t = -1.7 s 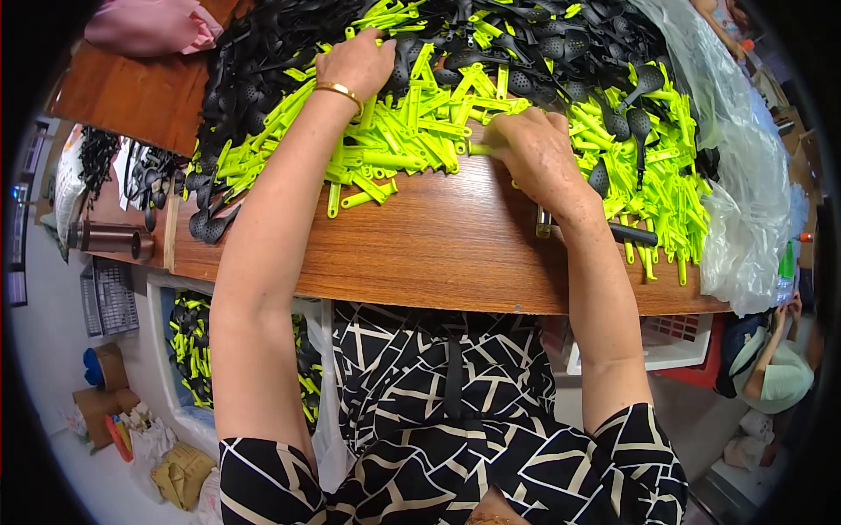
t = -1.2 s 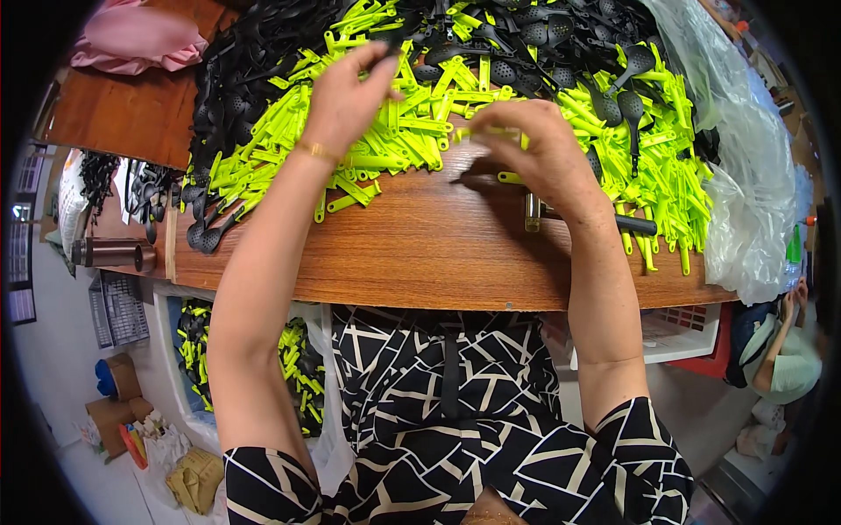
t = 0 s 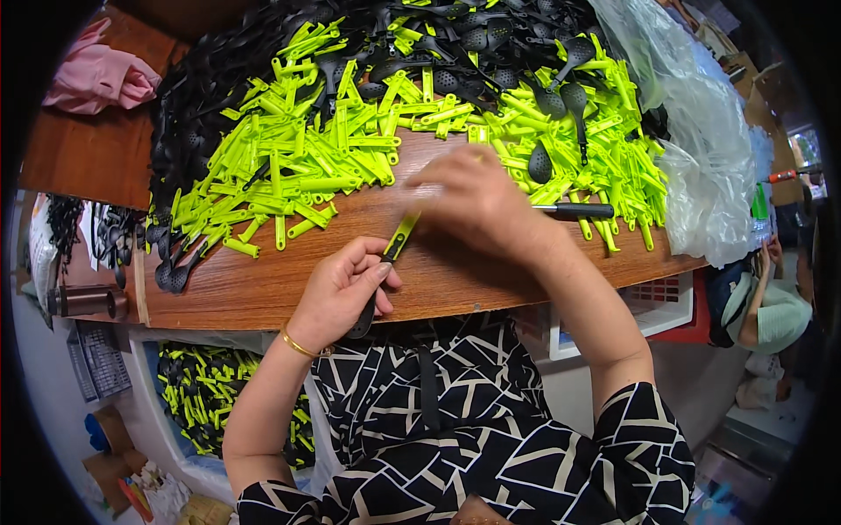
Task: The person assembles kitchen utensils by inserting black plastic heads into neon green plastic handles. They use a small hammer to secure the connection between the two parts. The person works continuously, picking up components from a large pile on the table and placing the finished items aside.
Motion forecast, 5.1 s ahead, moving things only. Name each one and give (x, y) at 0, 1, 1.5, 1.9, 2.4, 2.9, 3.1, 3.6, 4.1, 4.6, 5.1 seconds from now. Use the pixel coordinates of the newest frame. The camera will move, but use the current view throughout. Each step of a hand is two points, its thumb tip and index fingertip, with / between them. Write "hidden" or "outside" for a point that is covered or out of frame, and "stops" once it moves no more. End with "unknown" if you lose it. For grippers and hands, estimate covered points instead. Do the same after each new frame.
small hammer: (552, 209) (552, 209) (552, 209) (552, 209) (518, 210) (379, 299) (378, 289) (389, 274) (379, 271) (456, 231) (504, 222)
black slotted spoon head: (367, 308) (396, 288) (400, 294) (376, 356) (349, 371) (354, 374) (357, 375) (352, 372) (349, 360) (320, 374) hidden
green handle half: (401, 236) (400, 185) (406, 193) (386, 267) (331, 297) (338, 288) (338, 291) (332, 298) (340, 293) (311, 313) hidden
green handle half: hidden (409, 178) (412, 193) (386, 266) (331, 296) (338, 287) (338, 290) (332, 298) (340, 293) (311, 313) hidden
left hand: (388, 265)/(395, 252) (401, 239)/(402, 214) (409, 232)/(412, 222) (380, 304)/(380, 296) (334, 327)/(366, 342) (351, 329)/(374, 332) (349, 327)/(373, 329) (329, 336)/(363, 322) (345, 332)/(351, 323) (317, 342)/(327, 332) (208, 361)/(183, 352)
right hand: (435, 216)/(418, 204) (406, 196)/(402, 139) (411, 205)/(409, 155) (419, 271)/(403, 202) (540, 208)/(537, 197) (411, 292)/(372, 286) (414, 283)/(376, 271) (418, 274)/(391, 260) (414, 276)/(384, 261) (479, 236)/(463, 220) (491, 182)/(496, 174)

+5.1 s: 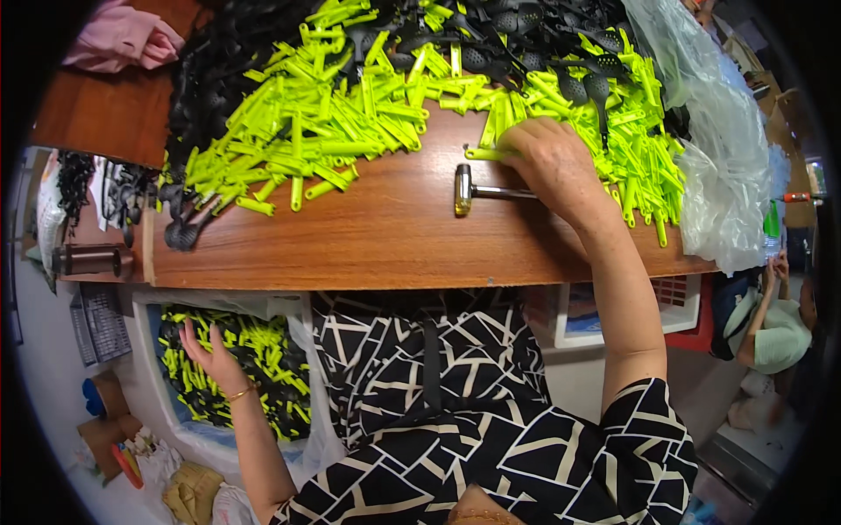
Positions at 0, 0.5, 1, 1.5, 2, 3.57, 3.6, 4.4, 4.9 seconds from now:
black slotted spoon head: hidden hidden (435, 39) (414, 203) (403, 236) (402, 311) (402, 313) (402, 283) (413, 288)
green handle half: (491, 154) (493, 158) (547, 121) (494, 174) (464, 183) (437, 242) (439, 245) (397, 194) (427, 207)
green handle half: hidden hidden hidden hidden hidden hidden hidden (421, 192) (432, 240)
left hand: (210, 327)/(186, 318) (422, 75)/(424, 53) (434, 47)/(437, 37) (427, 207)/(429, 186) (421, 228)/(425, 206) (403, 269)/(432, 258) (405, 276)/(437, 267) (402, 240)/(406, 220) (426, 257)/(427, 232)
right hand: (508, 158)/(513, 150) (516, 162)/(503, 152) (517, 128)/(527, 113) (469, 191)/(473, 171) (443, 201)/(445, 184) (427, 271)/(421, 241) (425, 282)/(419, 249) (443, 192)/(426, 184) (450, 242)/(444, 225)

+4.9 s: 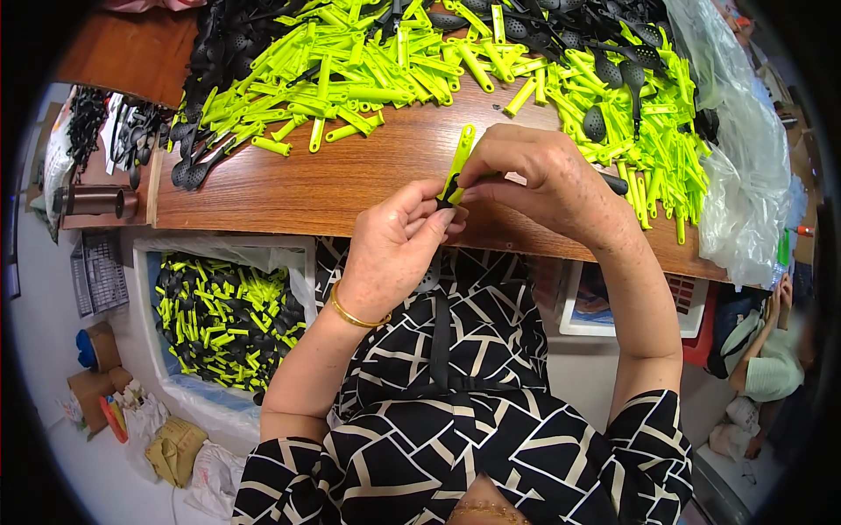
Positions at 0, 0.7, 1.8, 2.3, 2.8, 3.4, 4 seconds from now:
small hammer: (559, 177) (559, 177) (460, 198) (438, 209) (440, 188) (539, 160) (587, 156)
black slotted spoon head: (431, 243) (426, 230) (380, 296) (377, 300) (383, 288) (319, 295) hidden
green handle half: (459, 160) (452, 195) (382, 207) (381, 211) (380, 206) (317, 242) hidden
green handle half: (460, 193) (452, 195) (382, 207) (381, 211) (380, 206) (317, 242) hidden
left hand: (449, 212)/(454, 188) (452, 210)/(455, 198) (387, 245)/(406, 254) (385, 251)/(403, 255) (386, 251)/(392, 246) (328, 267)/(338, 265) (240, 228)/(210, 203)
right hand: (479, 198)/(475, 179) (467, 202)/(472, 186) (500, 204)/(474, 179) (468, 214)/(436, 199) (472, 202)/(446, 177) (558, 169)/(539, 151) (523, 116)/(512, 105)

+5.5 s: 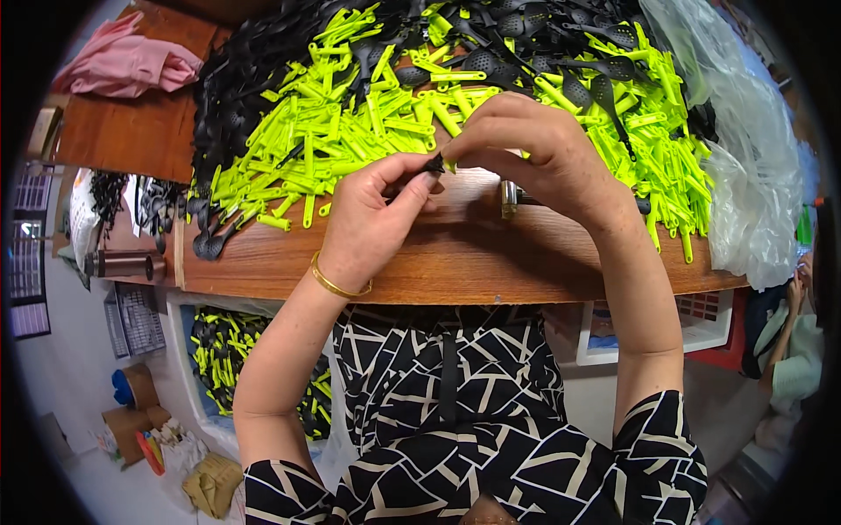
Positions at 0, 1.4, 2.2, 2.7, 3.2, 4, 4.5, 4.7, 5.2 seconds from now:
small hammer: (565, 201) (565, 201) (565, 201) (565, 201) (565, 201) (546, 194) (422, 278) (428, 280) (422, 268)
black slotted spoon head: (410, 180) (397, 285) (383, 295) (392, 287) (396, 291) (387, 350) (383, 353) (384, 354) (390, 344)
green handle half: (452, 164) (448, 243) (407, 213) (419, 201) (421, 241) (379, 274) (383, 273) stops
green handle half: (460, 76) (460, 76) (455, 77) (395, 224) (414, 242) (375, 276) (374, 278) (375, 276) (378, 272)
left hand: (431, 180)/(436, 163) (415, 260)/(438, 251) (392, 250)/(410, 235) (399, 249)/(409, 227) (414, 266)/(419, 247) (378, 304)/(404, 318) (387, 310)/(405, 319) (387, 306)/(405, 315) (392, 312)/(400, 306)
right hand: (468, 162)/(459, 148) (457, 247)/(451, 232) (472, 81)/(460, 67) (442, 211)/(424, 198) (447, 232)/(433, 214) (565, 198)/(565, 184) (442, 283)/(403, 268) stops

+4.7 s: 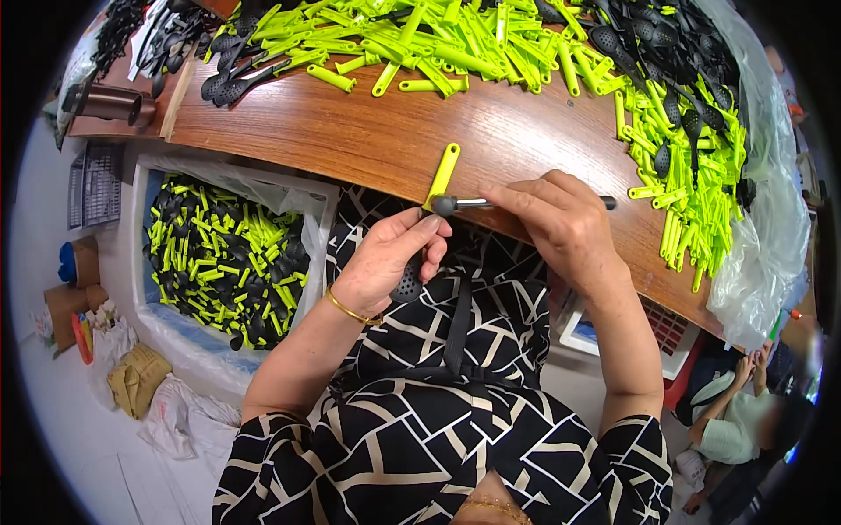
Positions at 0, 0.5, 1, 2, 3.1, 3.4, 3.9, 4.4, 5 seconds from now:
small hammer: (513, 202) (537, 186) (524, 199) (625, 191) stops
black slotted spoon head: hidden hidden hidden hidden (565, 12) (546, 64) (525, 101) (524, 112) (489, 147)
green handle half: hidden hidden hidden hidden (701, 77) (621, 72) (618, 101) (619, 110) (542, 132)
left hand: (434, 215)/(447, 232) (433, 224)/(440, 221) (433, 219)/(439, 221) (246, 198)/(218, 179) (559, 18)/(553, 5) (542, 79)/(537, 73) (535, 119)/(538, 98) (531, 131)/(546, 96) (499, 154)/(514, 124)
right hand: (519, 213)/(490, 188) (537, 211)/(520, 180) (533, 205)/(505, 181) (580, 69)/(593, 61) (700, 87)/(696, 73) (631, 85)/(632, 67) (592, 109)/(589, 92) (597, 114)/(595, 100) (553, 135)/(551, 115)

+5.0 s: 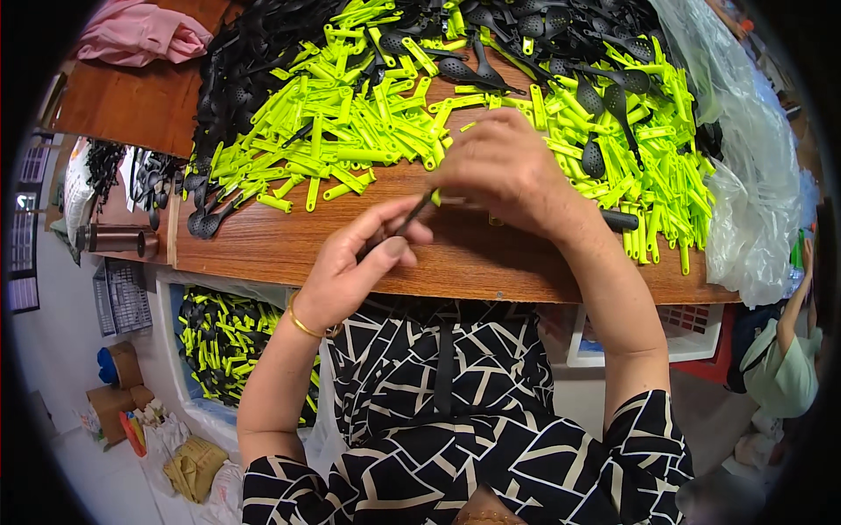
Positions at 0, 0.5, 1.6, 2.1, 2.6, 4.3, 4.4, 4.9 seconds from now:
small hammer: (565, 213) (565, 213) (565, 213) (565, 213) (565, 213) (496, 254) (479, 263) (559, 213)
black slotted spoon head: (394, 232) (408, 351) (410, 337) (409, 340) (409, 344) (414, 334) (410, 335) (328, 340)
green handle half: (440, 197) (402, 263) (423, 261) (417, 266) (421, 264) (427, 257) (423, 258) (332, 284)
green handle half: hidden hidden hidden (408, 289) (421, 262) (427, 257) (423, 258) (332, 284)
left hand: (400, 237)/(416, 199) (407, 310)/(420, 306) (416, 302)/(430, 301) (417, 302)/(429, 304) (415, 296)/(430, 303) (423, 302)/(429, 298) (419, 301)/(428, 298) (328, 312)/(341, 304)
right hand: (454, 195)/(442, 179) (427, 294)/(425, 289) (446, 204)/(427, 194) (419, 291)/(408, 278) (482, 237)/(480, 195) (507, 267)/(471, 254) (506, 268)/(473, 256) (572, 215)/(565, 198)

